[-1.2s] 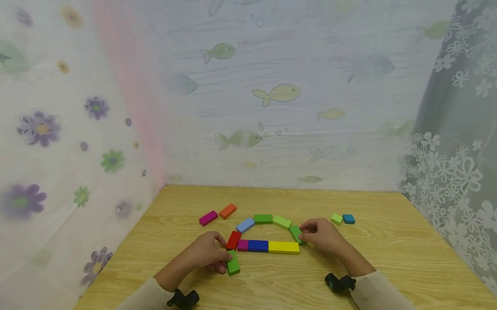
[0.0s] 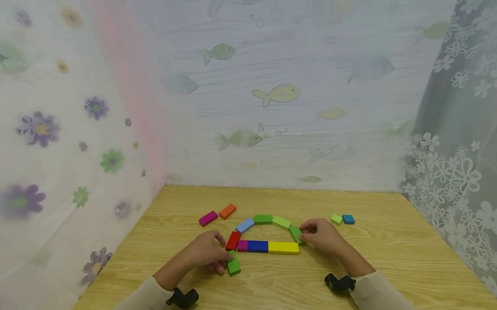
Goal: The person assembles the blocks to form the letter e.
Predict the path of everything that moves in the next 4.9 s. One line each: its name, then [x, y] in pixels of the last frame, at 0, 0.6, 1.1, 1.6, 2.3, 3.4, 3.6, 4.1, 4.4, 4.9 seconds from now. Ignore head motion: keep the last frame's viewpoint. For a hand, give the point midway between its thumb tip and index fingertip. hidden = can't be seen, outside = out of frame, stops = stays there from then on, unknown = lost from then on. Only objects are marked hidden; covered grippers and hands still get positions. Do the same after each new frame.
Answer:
orange rectangular block: [228, 211] [228, 211] [228, 211] [229, 210] [234, 210] [245, 230] [247, 237] [251, 256] [251, 268] [250, 278]
left hand: [227, 250] [221, 225] [224, 211] [227, 211] [233, 212] [244, 230] [244, 236] [246, 254] [246, 267] [246, 276]

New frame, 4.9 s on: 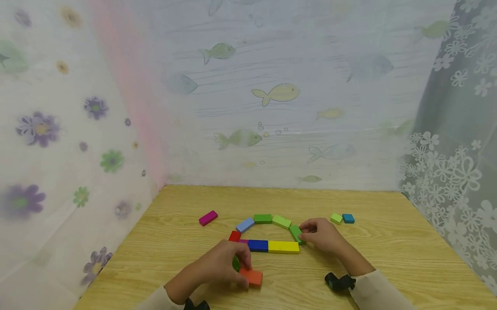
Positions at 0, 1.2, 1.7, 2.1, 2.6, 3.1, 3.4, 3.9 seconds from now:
left hand: [246, 275] [246, 277] [247, 276] [247, 276] [247, 277] [248, 269] [243, 248] [226, 218]

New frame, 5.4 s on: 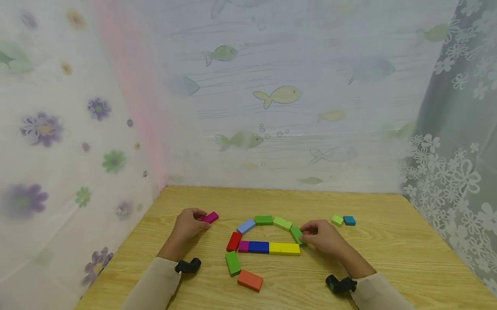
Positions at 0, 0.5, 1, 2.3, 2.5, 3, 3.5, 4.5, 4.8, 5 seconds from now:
long magenta block: [210, 218] [212, 216] [219, 212] [259, 233] [264, 239] [272, 251] [279, 267] [280, 283] stops
left hand: [205, 220] [207, 218] [213, 214] [251, 238] [255, 245] [263, 256] [270, 271] [271, 288] stops

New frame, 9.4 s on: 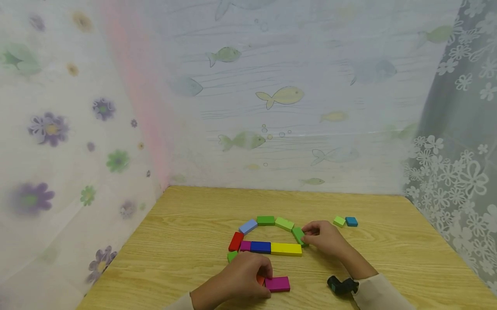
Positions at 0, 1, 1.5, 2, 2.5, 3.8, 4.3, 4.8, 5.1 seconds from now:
small light green square block: [339, 221] [339, 221] [339, 221] [339, 221] [339, 221] [336, 223] [327, 230] [317, 240] [311, 252]
right hand: [298, 235] [315, 219] [335, 216] [339, 220] [339, 221] [335, 224] [326, 231] [317, 240] [312, 252]

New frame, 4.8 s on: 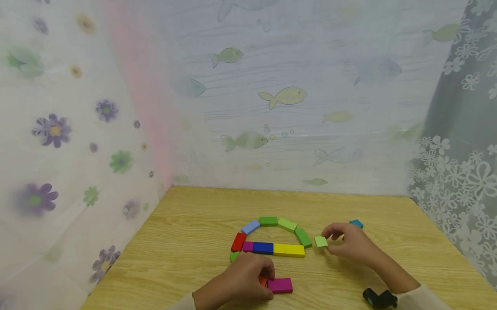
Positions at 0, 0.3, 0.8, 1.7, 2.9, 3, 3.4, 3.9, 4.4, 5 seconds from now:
small light green square block: [321, 242] [314, 254] [307, 270] [300, 281] hidden hidden [299, 282] stops
right hand: [321, 242] [315, 254] [307, 267] [301, 280] unknown

